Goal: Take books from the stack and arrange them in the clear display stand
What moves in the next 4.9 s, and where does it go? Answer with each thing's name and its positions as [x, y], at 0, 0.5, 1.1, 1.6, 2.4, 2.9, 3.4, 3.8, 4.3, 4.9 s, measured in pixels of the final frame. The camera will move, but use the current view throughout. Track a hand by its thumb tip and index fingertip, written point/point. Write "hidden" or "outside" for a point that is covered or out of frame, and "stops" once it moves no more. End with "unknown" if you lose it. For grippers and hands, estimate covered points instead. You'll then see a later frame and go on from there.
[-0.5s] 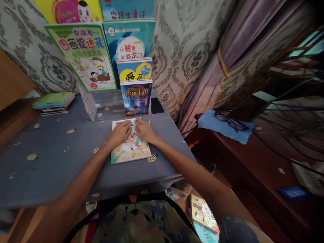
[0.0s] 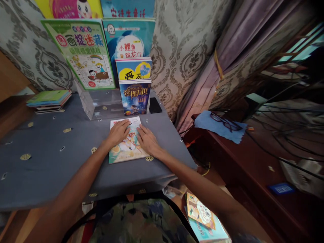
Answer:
white Journey to the West picture book: [128, 138] [123, 139] [118, 140] [118, 140] [118, 140] [117, 141] [119, 141] [120, 140] [118, 141] [117, 140]
left hand: [129, 128]/[131, 122] [131, 129]/[130, 126] [138, 132]/[133, 129] [138, 131]/[134, 130] [134, 146]/[137, 139] [131, 162]/[134, 146] [118, 146]/[119, 136] [112, 135]/[110, 128] [109, 131]/[109, 127] [133, 127]/[128, 126]
right hand: [137, 135]/[135, 128] [144, 132]/[138, 126] [147, 130]/[143, 124] [146, 129]/[142, 122] [139, 129]/[137, 124] [135, 133]/[137, 124] [135, 136]/[135, 128] [130, 144]/[131, 134] [131, 143]/[132, 133] [143, 121]/[138, 118]

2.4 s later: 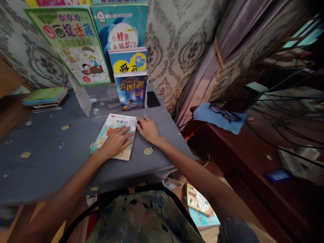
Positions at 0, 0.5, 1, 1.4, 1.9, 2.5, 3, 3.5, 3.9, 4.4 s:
left hand: [132, 140]/[135, 133] [130, 156]/[132, 141] [116, 141]/[117, 131] [110, 131]/[108, 124] [107, 126]/[107, 123] [131, 122]/[126, 121] [137, 122]/[133, 122] stops
right hand: [136, 123]/[135, 119] [133, 128]/[135, 119] [133, 131]/[133, 123] [128, 138]/[130, 129] [129, 138]/[130, 128] [141, 115]/[136, 113] [142, 113]/[137, 110] stops

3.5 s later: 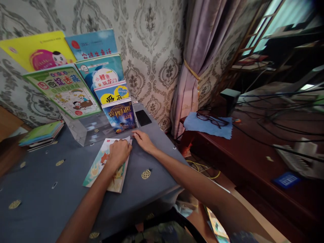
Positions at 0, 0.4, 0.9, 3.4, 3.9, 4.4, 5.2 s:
left hand: [128, 143]/[126, 147] [128, 143]/[125, 147] [129, 144]/[126, 147] [112, 159]/[116, 152] [112, 159]/[115, 151] [110, 171]/[115, 166] [112, 201]/[120, 188]
right hand: [134, 134]/[130, 132] [134, 133]/[129, 132] [133, 134]/[128, 131] [117, 189]/[119, 193] [122, 194]/[116, 191] [126, 194]/[117, 193] [125, 190]/[118, 189]

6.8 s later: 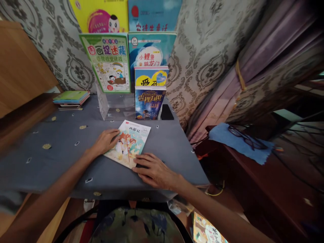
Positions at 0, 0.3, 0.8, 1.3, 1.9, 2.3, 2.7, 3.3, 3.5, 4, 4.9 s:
left hand: [119, 137]/[122, 134] [126, 126]/[128, 125] [127, 126]/[128, 123] [127, 126]/[129, 123] [145, 132]/[150, 129] [145, 132]/[149, 129] [147, 138]/[148, 129] [147, 138]/[148, 133] [145, 145]/[147, 136] [141, 152]/[145, 142] [118, 127]/[116, 125]
right hand: [139, 176]/[131, 171] [139, 175]/[132, 171] [142, 164]/[136, 158] [149, 133]/[145, 131] [150, 134]/[145, 131] [150, 134]/[145, 131] [149, 136]/[145, 130] [150, 137]/[146, 134] [149, 138]/[146, 136] [146, 149]/[143, 141] [137, 152]/[139, 142]

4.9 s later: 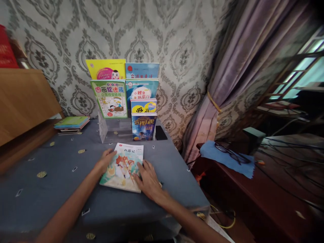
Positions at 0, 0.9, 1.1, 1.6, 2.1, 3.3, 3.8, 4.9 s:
white Journey to the West picture book: [124, 166] [118, 148] [116, 149] [117, 150] [116, 153] [107, 98] [107, 92] [111, 94]
left hand: [116, 149]/[114, 147] [105, 138]/[109, 136] [105, 141]/[107, 139] [106, 144]/[106, 142] [102, 154]/[103, 149] [96, 103]/[95, 101] [98, 94]/[96, 92] [103, 96]/[97, 93]
right hand: [135, 174]/[136, 164] [131, 143]/[132, 135] [129, 146]/[131, 136] [132, 152]/[131, 144] [133, 153]/[130, 153] [124, 105]/[123, 107] [124, 96]/[123, 96] unknown

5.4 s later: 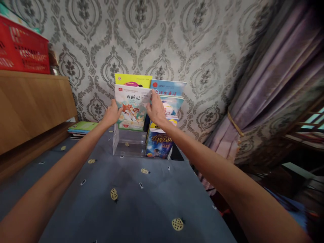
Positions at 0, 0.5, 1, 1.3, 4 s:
white Journey to the West picture book: [132, 107] [130, 110] [131, 113] stops
left hand: [122, 109]/[117, 103] [121, 114]/[116, 110] [119, 106]/[114, 96] [119, 106]/[115, 96] [121, 115]/[122, 109]
right hand: [147, 101]/[148, 89] [146, 101]/[143, 94] [147, 107]/[142, 99] [147, 109]/[143, 100] [140, 155]/[135, 148]

